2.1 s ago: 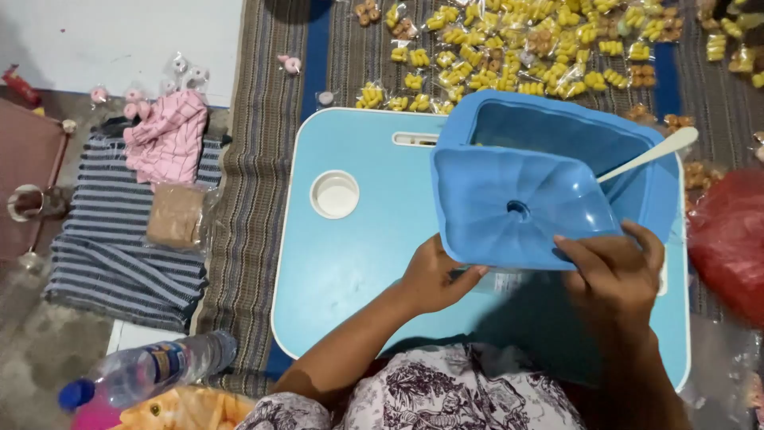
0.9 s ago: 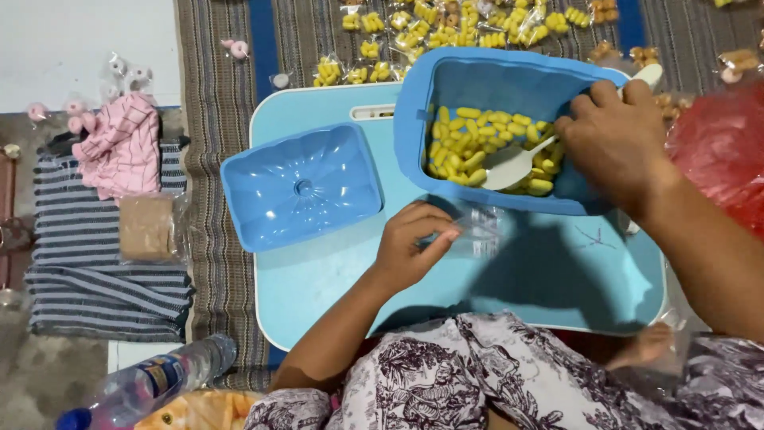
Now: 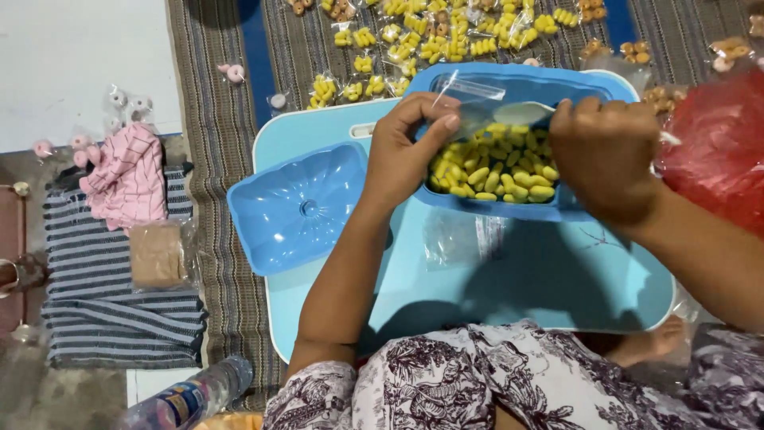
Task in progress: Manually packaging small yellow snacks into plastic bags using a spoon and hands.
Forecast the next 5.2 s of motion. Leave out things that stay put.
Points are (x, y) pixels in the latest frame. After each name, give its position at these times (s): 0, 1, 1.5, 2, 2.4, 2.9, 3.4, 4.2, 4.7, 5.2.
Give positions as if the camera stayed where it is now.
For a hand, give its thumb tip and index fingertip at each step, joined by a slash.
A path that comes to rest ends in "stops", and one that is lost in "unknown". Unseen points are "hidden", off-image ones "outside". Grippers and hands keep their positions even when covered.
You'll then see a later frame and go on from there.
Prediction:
white plastic spoon: (543, 112) (562, 106) (517, 170) (540, 145) (591, 138) (562, 110) (558, 106) (552, 96) (536, 91) (521, 97)
small clear plastic bag: (466, 102) (481, 123) (465, 117) (452, 116) (477, 121) (474, 132) (474, 132) (481, 136) (479, 133) (476, 126)
left hand: (453, 124)/(452, 128) (475, 140)/(473, 145) (456, 133)/(461, 130) (439, 131)/(450, 126) (456, 141)/(455, 103) (448, 158)/(461, 89) (474, 149)/(438, 80) (468, 140)/(448, 84) (471, 139)/(444, 78) (466, 140)/(451, 87)
right hand: (583, 102)/(593, 137) (617, 99)/(623, 119) (535, 168)/(516, 157) (591, 164)/(578, 145) (655, 170)/(633, 144) (623, 139)/(601, 115) (610, 132)/(597, 105) (604, 124)/(593, 103) (594, 115)/(582, 104) (598, 126)/(570, 106)

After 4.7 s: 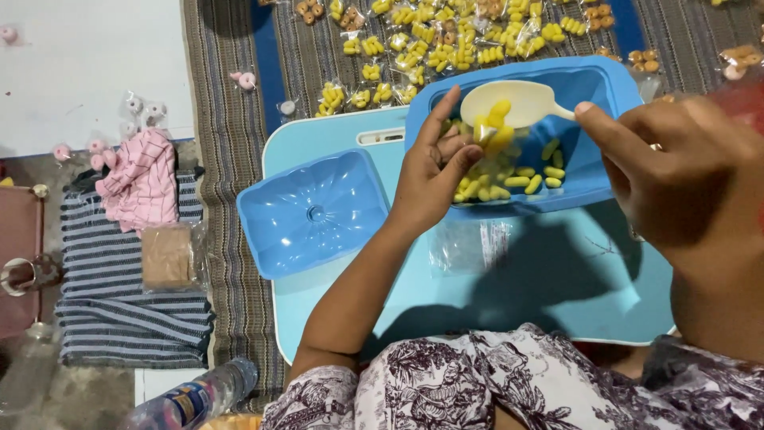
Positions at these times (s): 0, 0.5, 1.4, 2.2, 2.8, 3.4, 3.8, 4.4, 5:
white plastic spoon: (549, 107) (537, 114) (595, 108) (550, 144) (571, 126) (602, 119) (578, 136) (547, 134) (536, 151)
small clear plastic bag: (491, 146) (487, 138) (476, 152) (473, 166) (473, 162) (479, 150) (486, 168) (490, 181) (485, 189)
left hand: (482, 151)/(455, 90) (477, 152)/(462, 98) (472, 152)/(476, 146) (486, 166)/(468, 160) (463, 151)/(481, 127) (487, 165)/(468, 101) (490, 190)/(463, 104) (501, 174)/(487, 109) (488, 176)/(486, 120)
right hand: (609, 128)/(597, 117) (613, 139)/(584, 120) (652, 139)/(638, 112) (599, 148)/(582, 141) (625, 153)/(609, 126) (662, 159)/(640, 123) (638, 170)/(612, 137) (623, 163)/(577, 141) (606, 165)/(564, 150)

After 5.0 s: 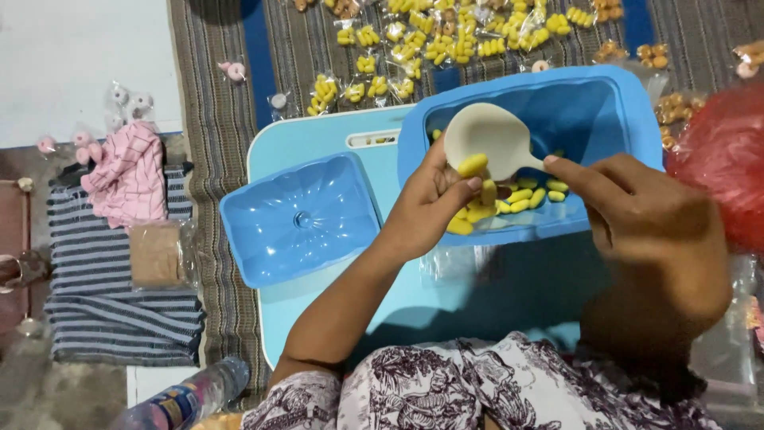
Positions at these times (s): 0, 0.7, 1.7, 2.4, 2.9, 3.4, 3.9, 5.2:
white plastic spoon: (525, 159) (544, 142) (536, 178) stops
small clear plastic bag: (473, 199) (463, 201) (493, 207) (498, 217) (509, 214) (491, 215) (489, 212) (490, 224)
left hand: (475, 186)/(473, 126) (461, 179)/(436, 116) (516, 268)/(493, 139) (495, 237)/(503, 203) (501, 239)/(515, 195) (492, 231)/(500, 216) (498, 256)/(499, 169) (498, 238)/(503, 198)
right hand: (600, 172)/(555, 157) (615, 169)/(575, 145) (507, 231)/(504, 196) (516, 233)/(516, 197) (525, 218)/(535, 190) (508, 233)/(516, 208) (506, 219)/(521, 206) (502, 206)/(503, 188)

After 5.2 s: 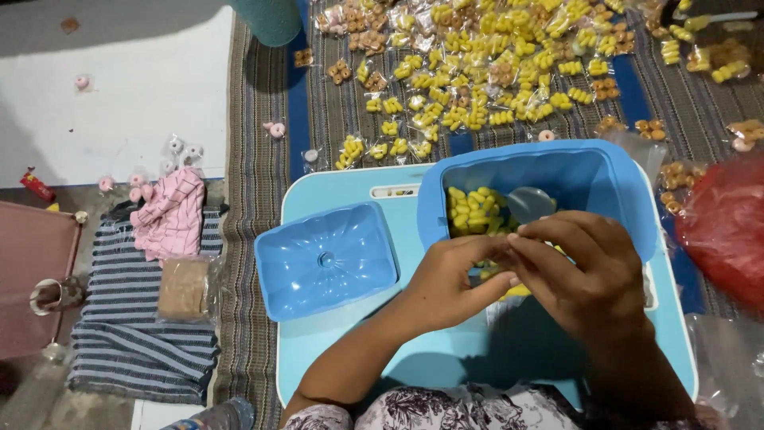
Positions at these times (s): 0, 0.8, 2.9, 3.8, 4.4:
small clear plastic bag: (504, 269) (498, 276) (506, 276) (553, 285) (542, 306)
left hand: (511, 280)/(516, 246) (511, 286)/(517, 275) (519, 292)/(530, 248) (530, 290)/(541, 278) (512, 307)/(533, 297)
right hand: (515, 255)/(516, 238) (519, 274)/(521, 258) unknown

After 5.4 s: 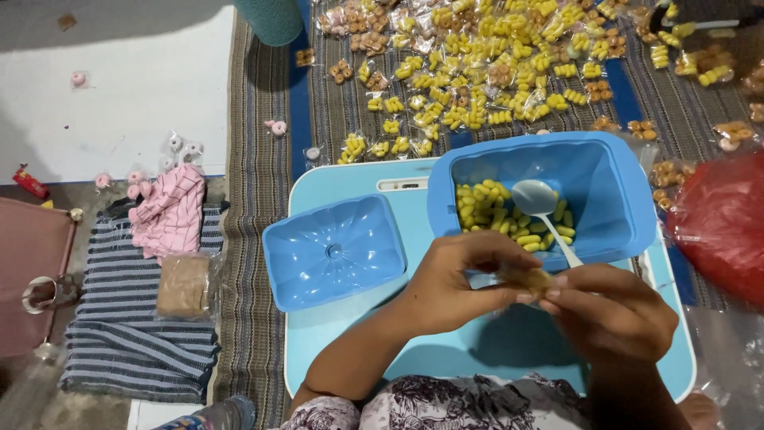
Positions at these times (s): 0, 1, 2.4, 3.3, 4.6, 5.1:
blue plastic lid: (334, 251) (334, 251) (334, 251) (334, 251) (324, 240) (325, 223)
blue tub of yellow snacks: (542, 202) (542, 202) (542, 202) (542, 202) (505, 192) (487, 206)
white plastic spoon: (550, 225) (550, 225) (550, 225) (550, 225) (530, 211) (501, 201)
light blue lap table: (485, 287) (485, 287) (485, 287) (485, 287) (472, 265) (460, 257)
small clear plastic bag: (532, 282) (539, 288) (480, 222) (420, 199) hidden hidden
left hand: (523, 297)/(533, 264) (522, 301)/(533, 276) (475, 219)/(475, 184) (417, 245)/(399, 238) (286, 339)/(298, 338) (287, 327)/(297, 314)
right hand: (541, 301)/(557, 296) (539, 302)/(559, 276) (545, 289)/(569, 250) (741, 306)/(746, 299) unknown

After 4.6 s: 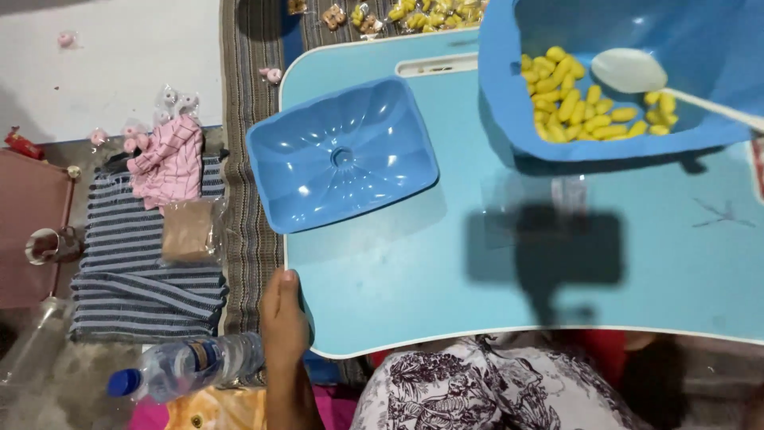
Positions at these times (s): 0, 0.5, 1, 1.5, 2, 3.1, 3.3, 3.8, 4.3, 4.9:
blue plastic lid: (343, 156) (345, 136) (351, 184) (350, 163) (350, 169) (354, 181) stops
blue tub of yellow snacks: (633, 66) (600, 90) (647, 125) (654, 115) (648, 128) (644, 121) stops
white plastic spoon: (674, 94) (639, 68) (687, 167) (708, 158) (706, 161) outside stops
light blue lap table: (549, 191) (534, 180) (543, 229) (534, 209) (529, 218) (544, 225) stops
small clear plastic bag: hidden hidden hidden hidden hidden (544, 245) (621, 246) (730, 118) (705, 119) (701, 149)
left hand: (289, 278)/(305, 279) (291, 262)/(305, 248) (298, 292)/(304, 286) (298, 271)/(301, 269) (297, 275)/(297, 266) (523, 245)/(518, 239) (582, 243)/(585, 240) (696, 111)/(707, 107) (680, 119)/(691, 114) (661, 151)/(669, 134)

